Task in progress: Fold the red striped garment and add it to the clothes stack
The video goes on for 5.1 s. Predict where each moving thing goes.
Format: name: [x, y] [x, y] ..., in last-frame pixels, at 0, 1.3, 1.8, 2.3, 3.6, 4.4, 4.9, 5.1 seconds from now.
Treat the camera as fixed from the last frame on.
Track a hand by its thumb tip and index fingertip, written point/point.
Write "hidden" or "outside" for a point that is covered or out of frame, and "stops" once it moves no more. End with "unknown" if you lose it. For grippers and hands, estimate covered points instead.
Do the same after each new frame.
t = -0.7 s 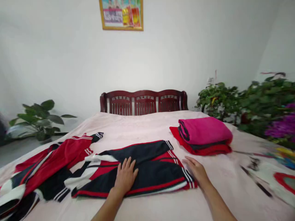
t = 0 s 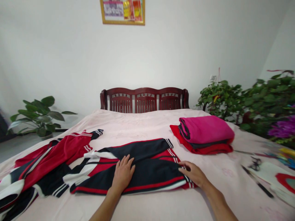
red and navy striped jacket: [136, 168] [131, 169] [134, 169] [131, 167] [120, 170] [131, 170] [138, 171] [133, 171]
left hand: [133, 165]/[134, 158] [163, 161]/[159, 150] [163, 159]/[159, 153] [160, 151]/[155, 141] [130, 160]/[130, 150] unknown

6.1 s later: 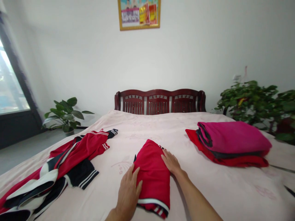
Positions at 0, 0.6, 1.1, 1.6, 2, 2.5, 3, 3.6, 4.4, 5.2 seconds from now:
red and navy striped jacket: [152, 176] [150, 176] [151, 176] [151, 177] [150, 175] [152, 177] [151, 176] [150, 177] [231, 113] [231, 129]
left hand: [138, 180]/[140, 168] [148, 200]/[150, 198] [133, 179]/[130, 179] [134, 179]/[130, 183] [131, 177]/[126, 183] [139, 177]/[141, 180] [137, 175]/[132, 164] [135, 173]/[133, 165] unknown
right hand: [163, 156]/[163, 150] [171, 169]/[169, 162] [172, 163]/[169, 161] [149, 140]/[151, 139] [153, 137]/[152, 138] [143, 153]/[142, 147] [167, 157]/[166, 157] [158, 165]/[153, 162] [236, 114]/[239, 111] [218, 126]/[223, 121]

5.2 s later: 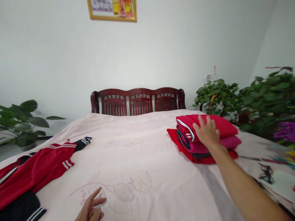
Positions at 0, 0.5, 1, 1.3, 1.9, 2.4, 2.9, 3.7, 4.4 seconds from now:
red and navy jacket with white collar: [37, 172] [37, 172] [37, 172] [37, 172] [37, 172] [37, 172] [31, 179] [120, 178] [117, 180]
right hand: [195, 124]/[199, 119] [169, 156]/[168, 148] [150, 190]/[151, 177] [151, 190]/[152, 178] [152, 189]/[152, 179] [152, 188]/[152, 179] [152, 188]/[152, 178] [165, 180]/[162, 173] [157, 183]/[157, 179]

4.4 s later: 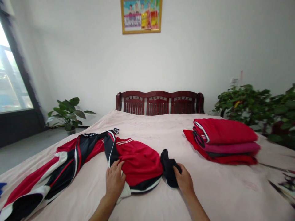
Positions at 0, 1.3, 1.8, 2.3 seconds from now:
red and navy jacket with white collar: [138, 165] [157, 137] [177, 110] [166, 171]
left hand: [120, 172]/[123, 161] [157, 113]/[160, 114] [145, 87]/[152, 80] [112, 163]/[112, 162]
right hand: [175, 165]/[174, 164] [159, 175]/[171, 155] [198, 130]/[203, 124] [193, 178]/[190, 164]

